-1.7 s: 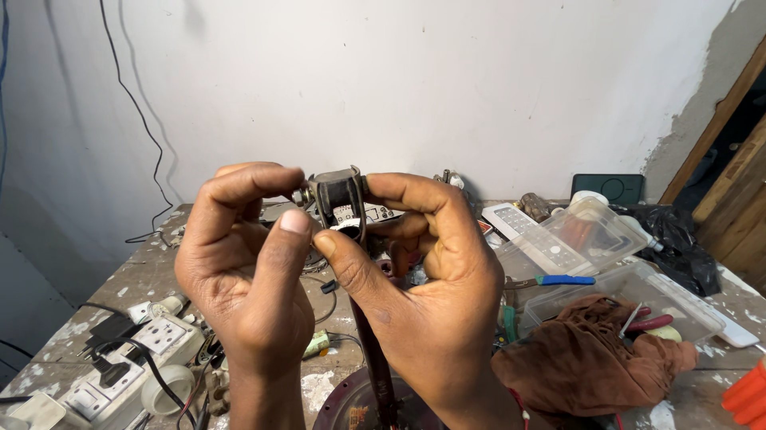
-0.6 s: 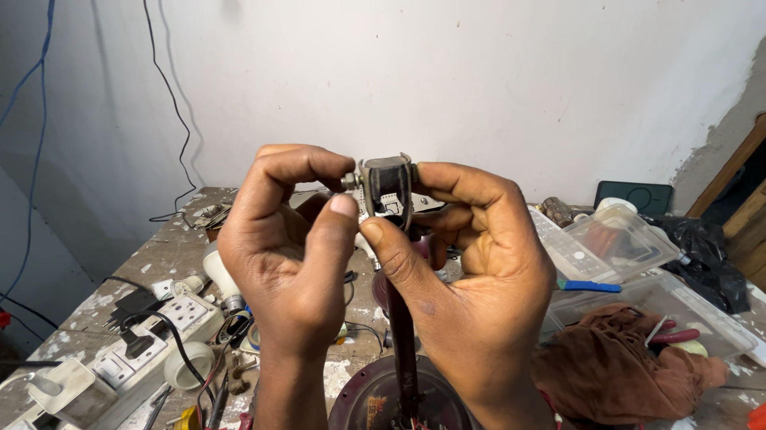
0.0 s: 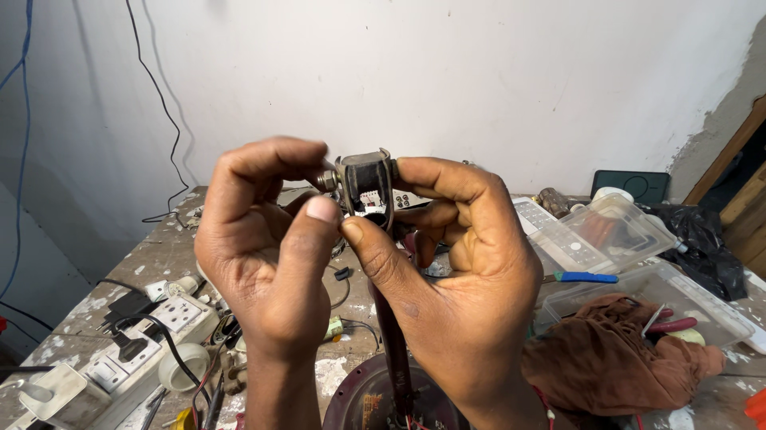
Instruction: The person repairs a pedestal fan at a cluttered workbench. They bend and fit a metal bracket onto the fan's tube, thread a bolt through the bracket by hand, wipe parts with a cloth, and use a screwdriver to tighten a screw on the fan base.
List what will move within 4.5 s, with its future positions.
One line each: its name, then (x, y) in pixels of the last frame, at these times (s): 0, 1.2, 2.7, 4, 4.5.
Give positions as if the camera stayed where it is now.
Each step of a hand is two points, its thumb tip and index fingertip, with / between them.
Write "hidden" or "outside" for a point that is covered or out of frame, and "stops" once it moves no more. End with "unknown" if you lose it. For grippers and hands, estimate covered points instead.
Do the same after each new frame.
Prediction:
maroon fan motor with tube and metal bracket: (395, 349) (390, 360) (393, 404) (424, 352) (415, 362)
small metal nut: (328, 182) (324, 184) hidden (387, 214) (366, 214)
left hand: (316, 207)/(305, 171) (298, 180)/(310, 190) (297, 202)/(299, 216) (389, 220)/(376, 211) (360, 221)/(358, 217)
right hand: (354, 229)/(403, 170) (347, 239)/(397, 176) (325, 263)/(379, 198) (449, 207)/(457, 234) (420, 219)/(437, 229)

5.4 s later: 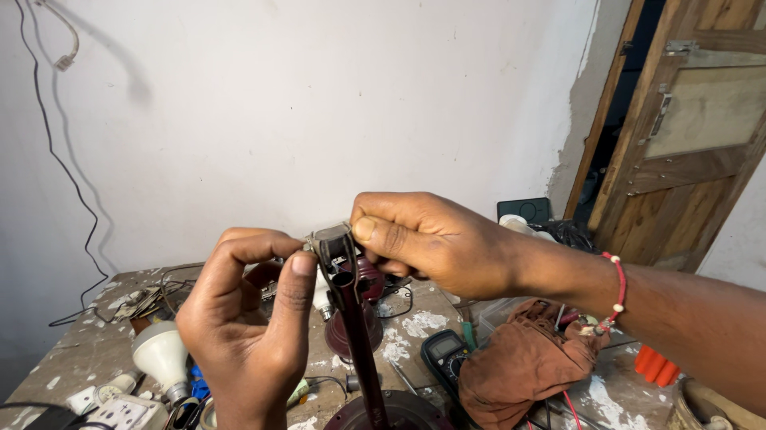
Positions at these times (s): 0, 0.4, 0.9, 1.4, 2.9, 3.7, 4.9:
maroon fan motor with tube and metal bracket: (365, 370) (377, 353) (366, 347) (361, 350) (365, 380) (335, 392) (350, 403)
small metal nut: (308, 247) (328, 234) (319, 231) hidden hidden hidden (372, 237)
left hand: (305, 256)/(297, 255) (329, 241)/(315, 230) (322, 233)/(307, 228) (317, 245)/(329, 199) (365, 247)/(346, 254) (303, 264)/(288, 258) (338, 255)/(325, 247)
right hand: (358, 226)/(374, 267) (372, 236)/(392, 253) (335, 286)/(364, 236) (349, 269)/(339, 254) (411, 214)/(422, 267) (348, 239)/(361, 286) (374, 255)/(390, 239)

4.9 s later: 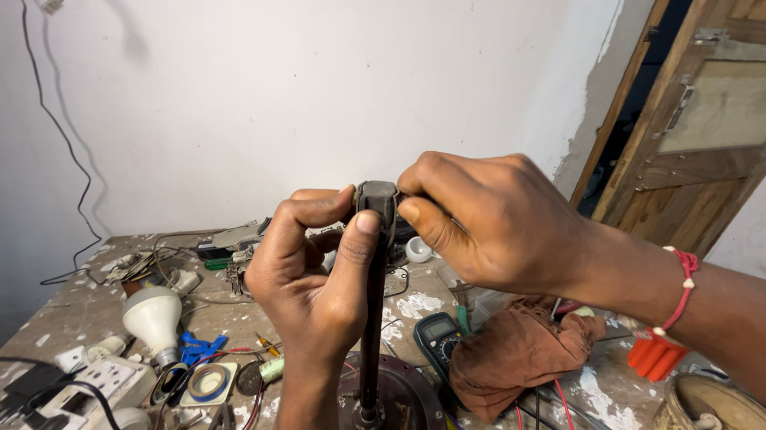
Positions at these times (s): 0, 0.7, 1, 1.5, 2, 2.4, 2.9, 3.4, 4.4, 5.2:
maroon fan motor with tube and metal bracket: (370, 352) (364, 344) (368, 341) (372, 335) (373, 334) (373, 331) (374, 335) (374, 332) (376, 327) (385, 306)
left hand: (364, 214)/(352, 205) (364, 200)/(352, 193) (366, 201)/(355, 194) (365, 203)/(353, 196) (363, 203)/(349, 193) (358, 203)/(347, 193) (365, 203)/(353, 190) (343, 230)/(345, 236) (357, 223)/(367, 200) (384, 206)/(381, 212)
right hand: (401, 215)/(416, 202) (393, 197)/(405, 185) (406, 187)/(407, 207) (394, 210)/(405, 190) (396, 195)/(408, 219) (394, 194)/(404, 200) (401, 190)/(408, 204) (402, 187)/(408, 206) (416, 162)/(415, 198) (408, 129)/(411, 155)

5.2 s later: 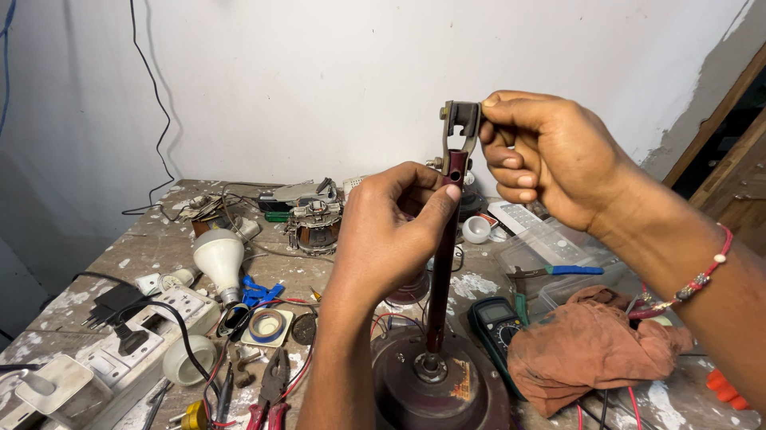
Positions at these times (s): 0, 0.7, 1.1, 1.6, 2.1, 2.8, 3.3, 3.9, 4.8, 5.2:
maroon fan motor with tube and metal bracket: (439, 299) (431, 287) hidden hidden hidden hidden (400, 365) (397, 401) (434, 369) (452, 398)
small metal nut: hidden hidden hidden hidden (476, 146) (434, 166) (402, 146) (432, 140) (457, 138) hidden
left hand: (453, 190)/(447, 195) (457, 198)/(445, 198) (422, 216)/(417, 214) (427, 231)/(432, 223) (428, 227)/(427, 226) (396, 240)/(415, 240) (342, 253)/(344, 230) (182, 348)/(179, 337) (180, 378)/(178, 375) (221, 370)/(217, 375)
right hand: (493, 104)/(493, 135) (500, 108)/(499, 139) (472, 116)/(469, 152) (490, 139)/(477, 179) (447, 255)/(453, 246) (391, 322)/(372, 306) (371, 316)/(364, 301) (405, 280)/(391, 269) (425, 285)/(415, 283) (350, 299)/(348, 299)

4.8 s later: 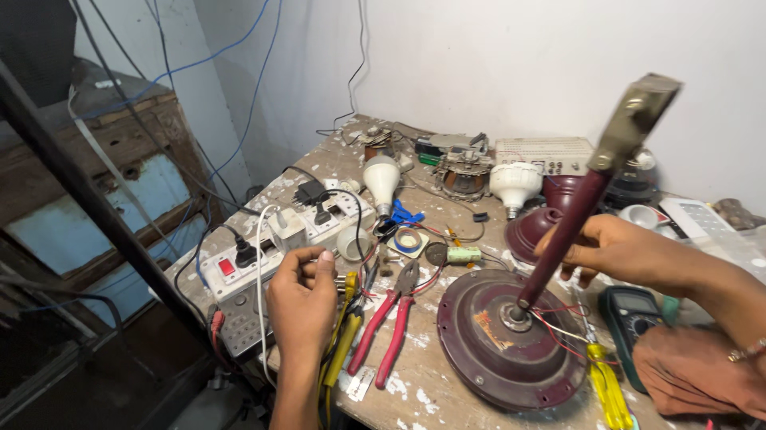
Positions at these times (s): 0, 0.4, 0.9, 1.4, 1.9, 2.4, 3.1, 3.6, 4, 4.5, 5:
maroon fan motor with tube and metal bracket: (535, 284) (462, 321) stops
brown cloth rag: (700, 376) (700, 376) (700, 376) (700, 376) (700, 376) (700, 376) (700, 376) (723, 421) outside outside outside
small dusty terminal connector with ring clamp: (385, 263) (385, 263) (385, 263) (381, 282) (449, 253) (686, 299) outside outside outside outside outside
left hand: (327, 257)/(325, 255) (353, 262)/(349, 265) (355, 277)/(347, 283) (362, 283)/(350, 283) (409, 281)/(395, 274) (524, 302)/(513, 287) (686, 311)/(686, 278) (679, 288)/(662, 272) (678, 320)/(676, 290) (716, 379)/(743, 346) (755, 427)/outside
right hand: (543, 254)/(533, 251) (464, 246)/(462, 247) (398, 284)/(383, 267) (402, 291)/(391, 273) (449, 257)/(446, 230) (614, 275)/(597, 260) (757, 296)/(698, 311) (705, 382)/(721, 343) outside (765, 389)/(721, 378) outside/(748, 419)

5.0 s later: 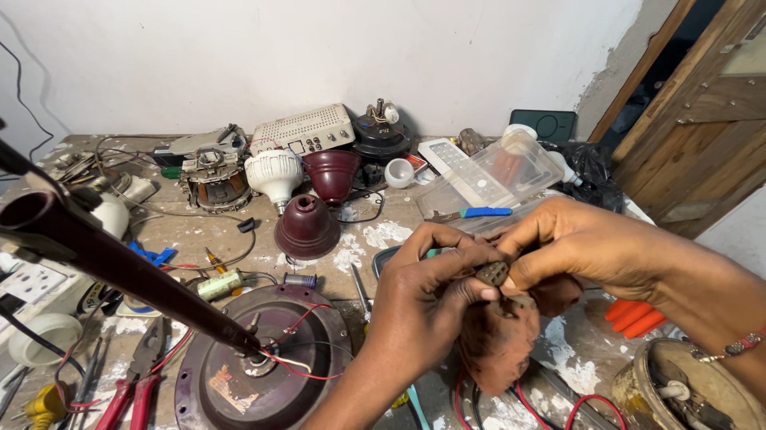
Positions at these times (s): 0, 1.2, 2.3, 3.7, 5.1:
brown cloth rag: (505, 328) (509, 283) (479, 311) (482, 309) (485, 296)
small dusty terminal connector with ring clamp: (498, 282) (472, 236) (470, 231) (469, 233) (459, 225)
left hand: (487, 293)/(495, 256) (461, 259)/(440, 233) (458, 262)/(443, 244) (445, 264)/(443, 245) (435, 264)/(443, 241)
right hand: (511, 284)/(493, 285) (526, 201)/(510, 203) (479, 240)/(469, 242) (477, 242)/(456, 250) (489, 237)/(505, 210)

